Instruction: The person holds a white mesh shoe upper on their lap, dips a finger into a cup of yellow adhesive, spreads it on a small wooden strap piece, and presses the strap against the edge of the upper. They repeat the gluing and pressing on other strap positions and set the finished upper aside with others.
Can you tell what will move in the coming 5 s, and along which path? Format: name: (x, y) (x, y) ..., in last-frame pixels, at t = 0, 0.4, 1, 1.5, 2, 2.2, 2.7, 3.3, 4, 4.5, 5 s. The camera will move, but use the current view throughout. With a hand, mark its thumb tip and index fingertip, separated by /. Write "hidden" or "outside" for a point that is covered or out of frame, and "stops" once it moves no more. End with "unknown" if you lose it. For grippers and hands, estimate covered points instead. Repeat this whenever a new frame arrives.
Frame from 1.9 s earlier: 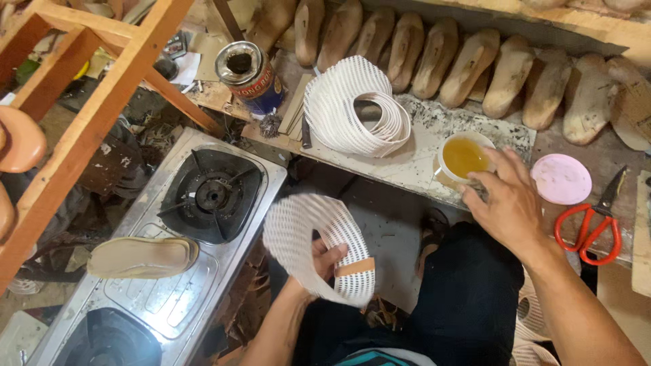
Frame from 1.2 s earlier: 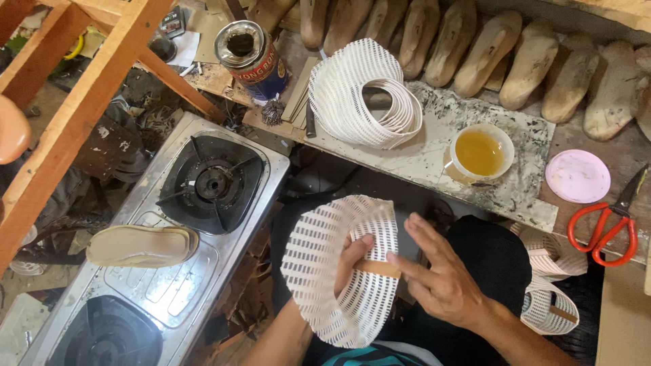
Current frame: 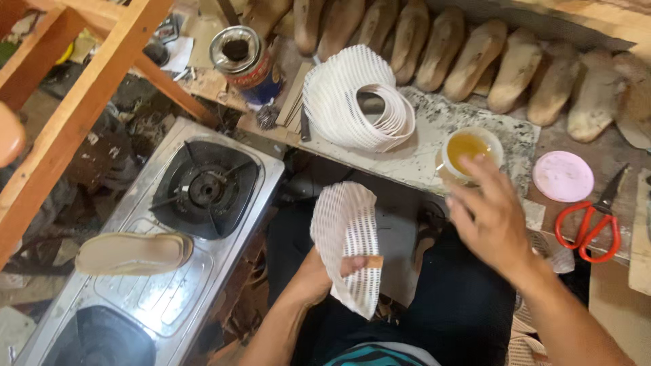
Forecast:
white mesh shoe upper with a brown tab: (347, 247) (327, 269) (339, 239) (355, 260) (371, 269) (305, 266) (303, 252) (353, 275) (319, 271) (358, 272) (365, 272)
left hand: (354, 256)/(354, 236) (339, 249)/(343, 235) (369, 241)/(378, 241) (373, 241)/(380, 236) (355, 239)/(363, 226) (338, 235)/(346, 226) (341, 227)/(352, 224) (364, 229)/(380, 230) (342, 223)/(358, 230) (364, 228)/(375, 223) (366, 226)/(378, 211)
right hand: (451, 206)/(449, 183) (460, 180)/(472, 168) (410, 274)/(388, 256) (415, 267)/(397, 262) (440, 222)/(429, 206) (452, 182)/(463, 156) (448, 201)/(455, 198) (412, 259)/(393, 246) (450, 180)/(467, 150) (432, 230)/(430, 214) (411, 257)/(391, 243)

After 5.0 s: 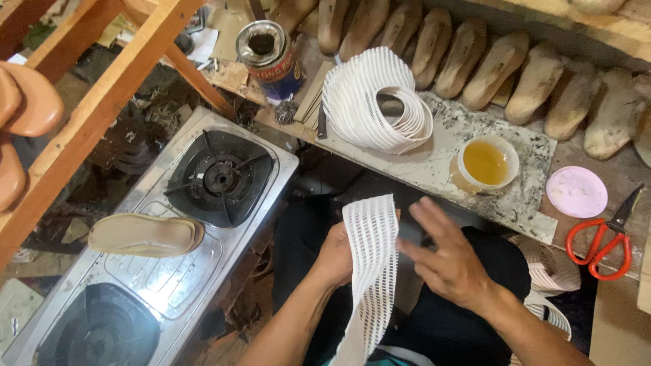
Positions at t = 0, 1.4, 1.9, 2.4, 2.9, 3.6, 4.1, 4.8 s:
white mesh shoe upper with a brown tab: (370, 272) (365, 280) (361, 270) (347, 272) (355, 270) (358, 273) (372, 280) (357, 272)
left hand: (375, 226)/(387, 213) (376, 234)/(387, 225) (359, 221)/(371, 213) (362, 219)/(372, 221) (374, 222)/(382, 225) (369, 226)/(379, 223) (373, 231)/(383, 233) (374, 228)/(383, 235)
right hand: (418, 261)/(398, 245) (420, 258)/(400, 237) (407, 264)/(403, 235) (455, 185)/(473, 161) (442, 239)/(441, 222) (421, 257)/(400, 239) (418, 246)/(418, 216) (442, 240)/(437, 228)

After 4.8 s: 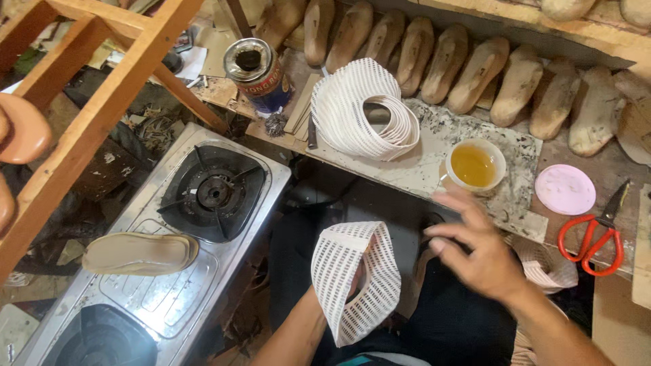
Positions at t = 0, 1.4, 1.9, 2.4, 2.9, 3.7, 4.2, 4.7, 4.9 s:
white mesh shoe upper with a brown tab: (355, 280) (347, 275) (364, 224) (373, 237) (349, 279) (336, 270) (325, 276) (344, 288) (345, 293)
left hand: (370, 235)/(379, 241) (369, 249)/(381, 253) (389, 220)/(394, 222) (389, 223)/(395, 219) (378, 251)/(391, 251) (355, 237)/(373, 249) (350, 249)/(364, 257) (374, 258)/(389, 264) (374, 264)/(389, 263)
right hand: (437, 244)/(432, 232) (472, 194)/(482, 180) unknown

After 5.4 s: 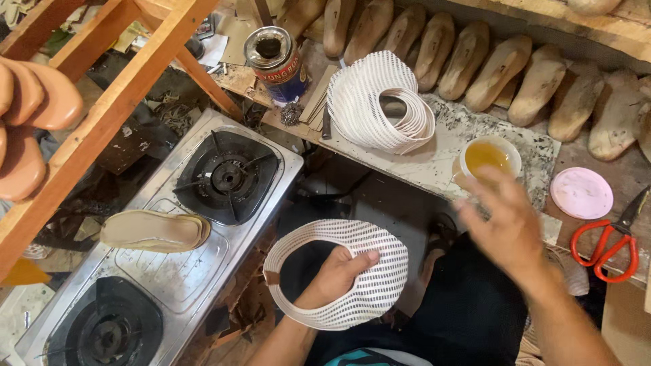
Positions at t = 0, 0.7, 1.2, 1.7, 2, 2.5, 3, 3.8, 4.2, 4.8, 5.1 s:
white mesh shoe upper with a brown tab: (338, 274) (341, 287) (329, 272) (332, 280) (338, 286) (337, 287) (341, 292) (347, 302) (344, 288) (354, 294) (354, 294)
left hand: (377, 254)/(388, 255) (376, 264)/(394, 260) (368, 247)/(382, 246) (368, 248)/(384, 246) (377, 255)/(393, 251) (357, 243)/(370, 259) (358, 247)/(375, 241) (366, 257)/(385, 253) (354, 241)/(374, 240) (363, 246)/(381, 237) (360, 242)/(378, 233)
right hand: (456, 209)/(468, 184) (424, 255)/(398, 238) (467, 193)/(476, 174) (478, 201)/(481, 196) (421, 259)/(401, 239) (457, 213)/(449, 192) (475, 192)/(483, 191) (432, 246)/(412, 230) (478, 190)/(491, 178) (417, 249)/(401, 228) (418, 251)/(402, 232)

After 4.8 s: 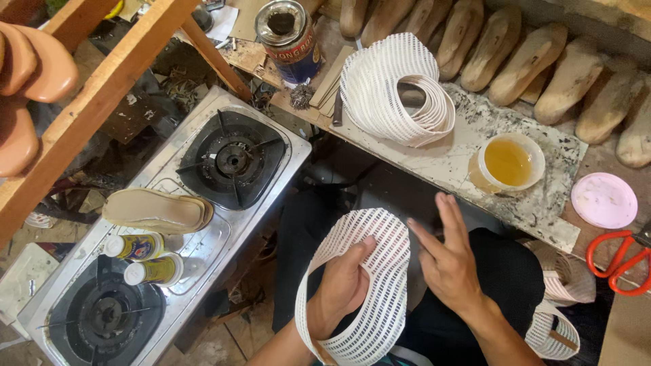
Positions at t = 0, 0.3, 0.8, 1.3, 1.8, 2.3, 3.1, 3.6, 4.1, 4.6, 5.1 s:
white mesh shoe upper with a brown tab: (355, 288) (355, 287) (354, 283) (357, 287) (341, 264) (349, 238) outside outside (539, 336) (526, 321) (521, 313)
left hand: (368, 239)/(387, 231) (365, 235)/(384, 227) (359, 230)/(380, 224) (364, 237)/(384, 230) (339, 218)/(368, 227) (339, 211)/(345, 202) (376, 300)/(373, 296) (365, 308)/(361, 296) (365, 306)/(360, 302) (373, 306)/(393, 278) (388, 309)/(399, 284)
right hand: (423, 246)/(409, 223) (423, 248)/(409, 228) (421, 254)/(405, 231) (412, 254)/(400, 228) (408, 273)/(418, 236) (376, 300)/(421, 253) outside (538, 348)/outside (489, 327)/(529, 334) (525, 317)/(591, 328) (540, 308)/(583, 287)

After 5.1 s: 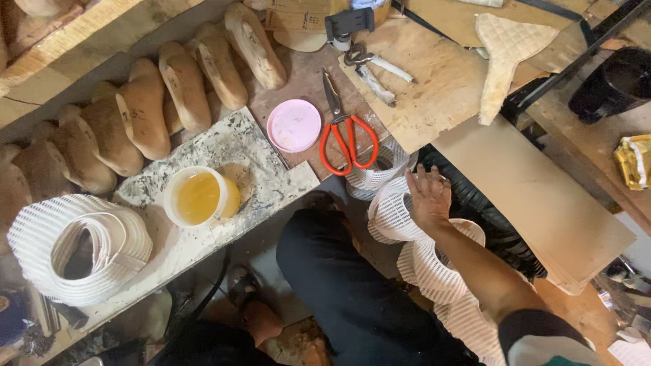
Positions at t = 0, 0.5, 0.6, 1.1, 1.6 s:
white mesh shoe upper with a brown tab: (401, 206) (408, 209) (406, 210) (420, 205) (414, 203)
left hand: (344, 328)/(331, 299) (337, 316)/(329, 297) (327, 311)/(317, 293) (326, 317)/(315, 299) (298, 315)/(290, 285)
right hand: (406, 186)/(399, 146) (394, 184)/(417, 129) (390, 184)/(416, 131) (388, 225)/(375, 176) (370, 214)/(391, 167)

